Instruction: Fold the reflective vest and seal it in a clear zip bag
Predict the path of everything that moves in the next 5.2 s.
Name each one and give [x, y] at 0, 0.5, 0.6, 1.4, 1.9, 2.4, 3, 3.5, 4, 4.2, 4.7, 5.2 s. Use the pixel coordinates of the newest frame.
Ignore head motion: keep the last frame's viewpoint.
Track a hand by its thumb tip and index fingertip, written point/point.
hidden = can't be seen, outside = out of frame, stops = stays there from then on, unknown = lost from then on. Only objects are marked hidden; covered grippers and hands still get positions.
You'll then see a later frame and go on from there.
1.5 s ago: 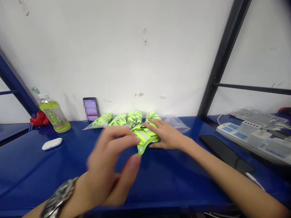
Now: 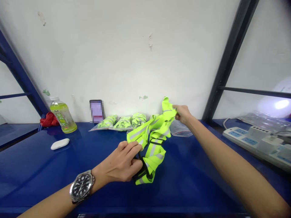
neon yellow reflective strap vest: [154, 138] [138, 139] [139, 139] [142, 138] [146, 139] [146, 140] [147, 137] [156, 132] [147, 121] [146, 114] [149, 105] [149, 109]
left hand: [133, 161]/[133, 167] [144, 154]/[148, 145] [146, 160]/[147, 151] [145, 156]/[149, 150] [145, 154]/[146, 138] [146, 154]/[148, 136] [156, 162]/[161, 156] [158, 128]/[160, 129] [147, 106]/[143, 108] [144, 99]/[145, 102] [146, 92]/[144, 92] [143, 104]/[145, 103]
right hand: [174, 106]/[174, 107] [146, 140]/[144, 136] [147, 150]/[147, 143] [154, 159]/[150, 143] [161, 154]/[156, 136] [161, 152]/[156, 137] [160, 147]/[155, 131] [166, 142]/[161, 134] [162, 130]/[156, 121] [144, 141]/[137, 138] [159, 88]/[157, 91] [161, 92]/[163, 96]

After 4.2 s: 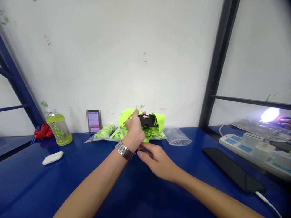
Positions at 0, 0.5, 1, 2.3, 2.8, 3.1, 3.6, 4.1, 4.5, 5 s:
neon yellow reflective strap vest: [143, 123] [146, 114] [146, 118] [142, 142] [143, 143] [143, 145] stops
left hand: [140, 110]/[141, 113] [142, 103]/[140, 103] [140, 114]/[141, 113] unknown
right hand: [139, 153]/[133, 150] [154, 99]/[153, 102] [157, 103]/[158, 106] [140, 160]/[138, 147] [148, 156]/[146, 155] [146, 169]/[142, 157] [148, 159]/[147, 166] [146, 160]/[148, 158] [151, 162]/[153, 166] [151, 168]/[155, 170]

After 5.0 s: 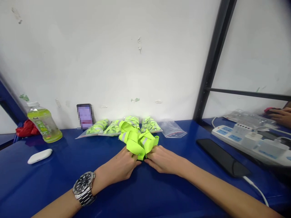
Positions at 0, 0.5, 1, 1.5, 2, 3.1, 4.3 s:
left hand: [139, 163]/[138, 163] [130, 152]/[132, 158] [132, 148]/[129, 155] [132, 147]/[130, 152] [133, 160]/[140, 155] [134, 143]/[129, 153] [134, 167]/[135, 151]
right hand: [147, 161]/[151, 163] [144, 150]/[148, 155] [141, 149]/[143, 152] [142, 167]/[142, 154] [142, 159]/[143, 158] [141, 158]/[139, 144] [145, 154]/[145, 154]

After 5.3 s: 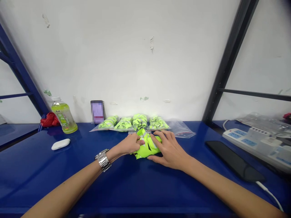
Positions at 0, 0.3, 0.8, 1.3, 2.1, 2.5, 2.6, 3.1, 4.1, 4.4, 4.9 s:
neon yellow reflective strap vest: [146, 145] [144, 145] [144, 141] [152, 149] [148, 145] [146, 146] [146, 144] [151, 130] [162, 131] [161, 134] [163, 134]
left hand: [143, 142]/[137, 145] [146, 139]/[136, 144] [144, 153]/[143, 146] [146, 136]/[145, 141] [147, 149]/[149, 134] [146, 154]/[147, 137] [146, 151]/[147, 135] [148, 119]/[149, 112] [166, 127]/[164, 119] [164, 130]/[160, 121] [166, 135]/[162, 123]
right hand: [151, 155]/[149, 137] [150, 154]/[148, 143] [148, 153]/[151, 147] [151, 138]/[158, 146] [148, 155]/[149, 137] [148, 155]/[148, 138] [147, 151]/[148, 135] [150, 131]/[152, 127] [168, 120]/[161, 120] [167, 121]/[154, 122] [172, 120]/[159, 123]

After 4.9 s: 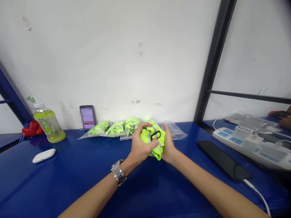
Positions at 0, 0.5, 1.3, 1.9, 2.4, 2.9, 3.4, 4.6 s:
neon yellow reflective strap vest: [153, 138] [149, 136] [153, 137] [154, 138] [156, 135] [184, 115] [177, 119] [156, 153]
clear zip bag: [176, 131] [176, 131] [176, 131] [176, 131] [176, 131] [176, 132] [164, 116] [123, 143]
left hand: [156, 139]/[152, 127] [150, 129]/[144, 123] [149, 132]/[147, 120] [143, 126]/[145, 115] [144, 128]/[146, 115] [171, 136]/[170, 135] [157, 113]/[158, 114] [143, 159]/[148, 141]
right hand: [163, 123]/[150, 127] [147, 141]/[145, 129] [148, 142]/[150, 131] [150, 144]/[148, 127] [150, 143]/[150, 128] [178, 117]/[181, 111] [173, 123]/[173, 114] [156, 161]/[151, 150]

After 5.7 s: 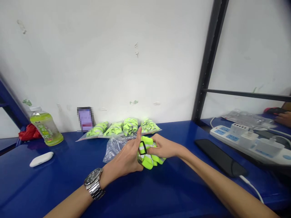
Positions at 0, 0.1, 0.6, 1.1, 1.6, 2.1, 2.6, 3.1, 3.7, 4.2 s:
neon yellow reflective strap vest: [150, 153] [149, 152] [150, 151] [148, 159] [145, 156] [145, 162] [146, 162] [143, 166] [144, 161] [140, 165]
clear zip bag: [118, 149] [118, 148] [120, 146] [114, 147] [113, 148] [112, 149] [114, 150] [112, 151] [111, 150] [117, 146]
left hand: [139, 163]/[139, 129] [140, 163]/[140, 129] [145, 170]/[141, 131] [139, 168]/[143, 135] [143, 159]/[148, 135] [145, 159]/[142, 136] [136, 156]/[158, 146] [138, 156]/[153, 142] [140, 160]/[145, 136] [138, 162]/[139, 150]
right hand: [150, 153]/[149, 154] [149, 153]/[148, 153] [145, 154]/[142, 147] [143, 155]/[142, 149] [140, 151]/[139, 145] [140, 149]/[138, 142] [140, 149]/[144, 152] [140, 160]/[136, 161] [143, 155]/[138, 155] [142, 156]/[147, 159]

